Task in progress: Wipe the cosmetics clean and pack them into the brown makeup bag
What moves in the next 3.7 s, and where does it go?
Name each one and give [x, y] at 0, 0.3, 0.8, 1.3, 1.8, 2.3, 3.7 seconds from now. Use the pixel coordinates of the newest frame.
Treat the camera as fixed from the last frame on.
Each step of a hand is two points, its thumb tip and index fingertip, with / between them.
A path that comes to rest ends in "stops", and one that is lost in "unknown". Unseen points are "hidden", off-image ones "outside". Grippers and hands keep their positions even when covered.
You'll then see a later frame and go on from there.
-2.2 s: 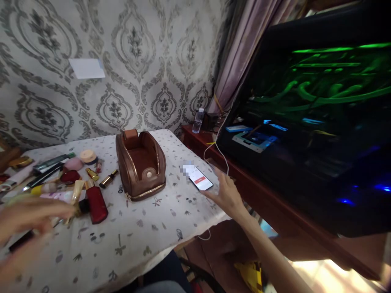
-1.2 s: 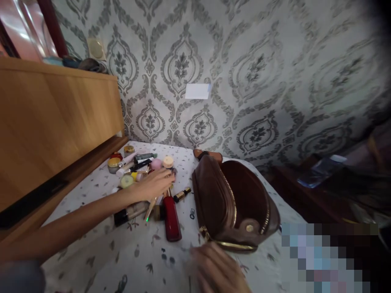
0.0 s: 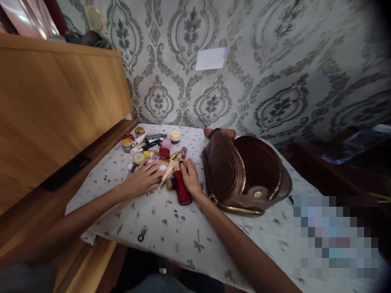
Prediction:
tall red bottle with gold cap: [181, 186] [179, 185] [172, 183] [119, 173] [102, 167] [108, 162] [108, 162]
small jar with black lid: [171, 184] [171, 184] [171, 184] [171, 184] [171, 184] [171, 181] [176, 175]
small jar with dark green lid: [139, 158] [130, 156] [120, 154] stops
left hand: [158, 185]/[164, 174] [146, 182]/[153, 173] [165, 184]/[168, 174] [125, 169]/[129, 165] [111, 162]/[109, 162] [114, 151]/[117, 149] [137, 142]/[140, 140]
right hand: [182, 166]/[180, 161] [177, 193]/[182, 175] [177, 185]/[174, 178] [150, 193]/[148, 182] [175, 180]/[170, 176] [177, 178]/[174, 173] [177, 177]/[179, 169]

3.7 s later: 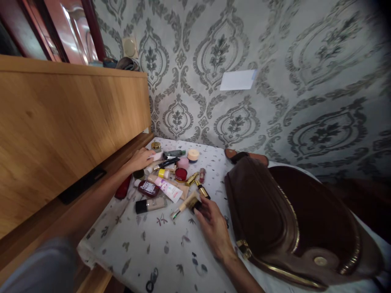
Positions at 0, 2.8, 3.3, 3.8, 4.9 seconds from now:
slim black tube: [169, 162] [176, 162] [201, 170] [201, 170] [211, 174]
left hand: [153, 159]/[156, 155] [175, 170]/[176, 159] [176, 158]/[177, 157] [167, 161]/[167, 161] [208, 178]/[211, 172]

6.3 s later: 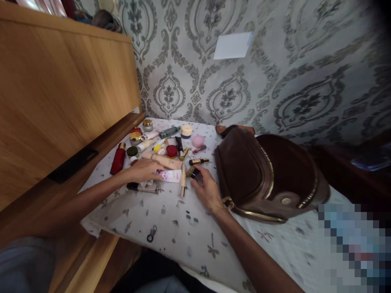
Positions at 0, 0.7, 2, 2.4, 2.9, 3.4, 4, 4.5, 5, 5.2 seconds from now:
round pink sponge: [197, 140] [197, 140] [198, 139] [190, 138] stops
left hand: [163, 176]/[164, 171] [163, 194]/[165, 191] [186, 200]/[184, 196] [187, 201]/[184, 196] [189, 199]/[185, 196] [189, 199]/[186, 195] stops
right hand: [192, 178]/[192, 165] [191, 178]/[195, 165] [196, 143]/[203, 138] [189, 138]/[197, 132] [184, 130]/[186, 125] [184, 127]/[187, 126] [181, 127]/[184, 126] [174, 133]/[170, 129] [166, 135]/[166, 129] [153, 137]/[147, 132]

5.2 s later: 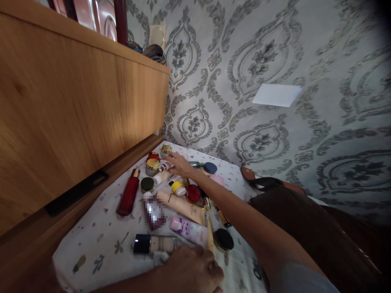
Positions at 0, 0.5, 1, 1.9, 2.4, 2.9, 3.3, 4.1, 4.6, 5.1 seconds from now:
red jar with rose-gold lid: [153, 156] [153, 156] [153, 156] [153, 156] [153, 156] [153, 156] [153, 156] [153, 157] [186, 163] [248, 243]
white wipe: [160, 258] [160, 257] [160, 255] [158, 256] [159, 255] [160, 256] [160, 256] [158, 254] [157, 253] [174, 264]
pale pink tube with silver cap: [166, 166] [186, 158] [176, 172] stops
right hand: [171, 169]/[164, 161] [181, 160]/[180, 155] [179, 178]/[178, 172] [205, 202]/[199, 192] [189, 197]/[190, 189] [189, 195]/[191, 183] [192, 198]/[193, 187] [146, 155]/[152, 154] [187, 161]/[187, 163] [264, 239]/[248, 235]

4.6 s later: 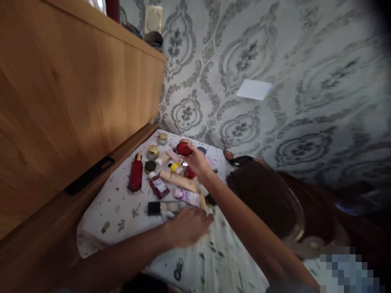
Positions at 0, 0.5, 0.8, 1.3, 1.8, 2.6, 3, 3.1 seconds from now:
red jar with rose-gold lid: [185, 147] [233, 201] [236, 208] [230, 220] [222, 233] [228, 232] [221, 232] [218, 229]
white wipe: [167, 216] [183, 218] [197, 220] [242, 241] [223, 224] [231, 234] [216, 234] [210, 218]
left hand: [209, 234]/[210, 219] [200, 217]/[204, 213] [212, 191]/[211, 194] [249, 235]/[256, 226] [232, 213]/[232, 208] [250, 241]/[233, 227] [230, 208]/[223, 220] [219, 194]/[214, 198]
right hand: [187, 145]/[187, 147] [243, 194]/[232, 194] [248, 202]/[237, 198] [235, 213]/[227, 207] [245, 216]/[227, 198] [240, 210]/[223, 203] [230, 209]/[214, 209] [229, 209]/[213, 210]

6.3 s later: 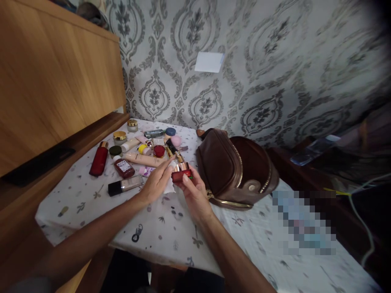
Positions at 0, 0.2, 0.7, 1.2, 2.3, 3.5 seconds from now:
red jar with rose-gold lid: [181, 173] [178, 174] [180, 175] [178, 178] [172, 200] [173, 202]
white wipe: [169, 184] [167, 182] [167, 180] [165, 180] [161, 192] [163, 198]
left hand: [173, 165]/[177, 157] [172, 162]/[177, 161] [174, 165]/[174, 171] [172, 167]/[174, 166] [167, 199]/[173, 189] [162, 196]/[173, 192]
right hand: [183, 175]/[184, 165] [184, 174]/[180, 165] [177, 178]/[184, 167] [185, 172]/[182, 172] [173, 199]/[167, 184] [175, 200]/[174, 186]

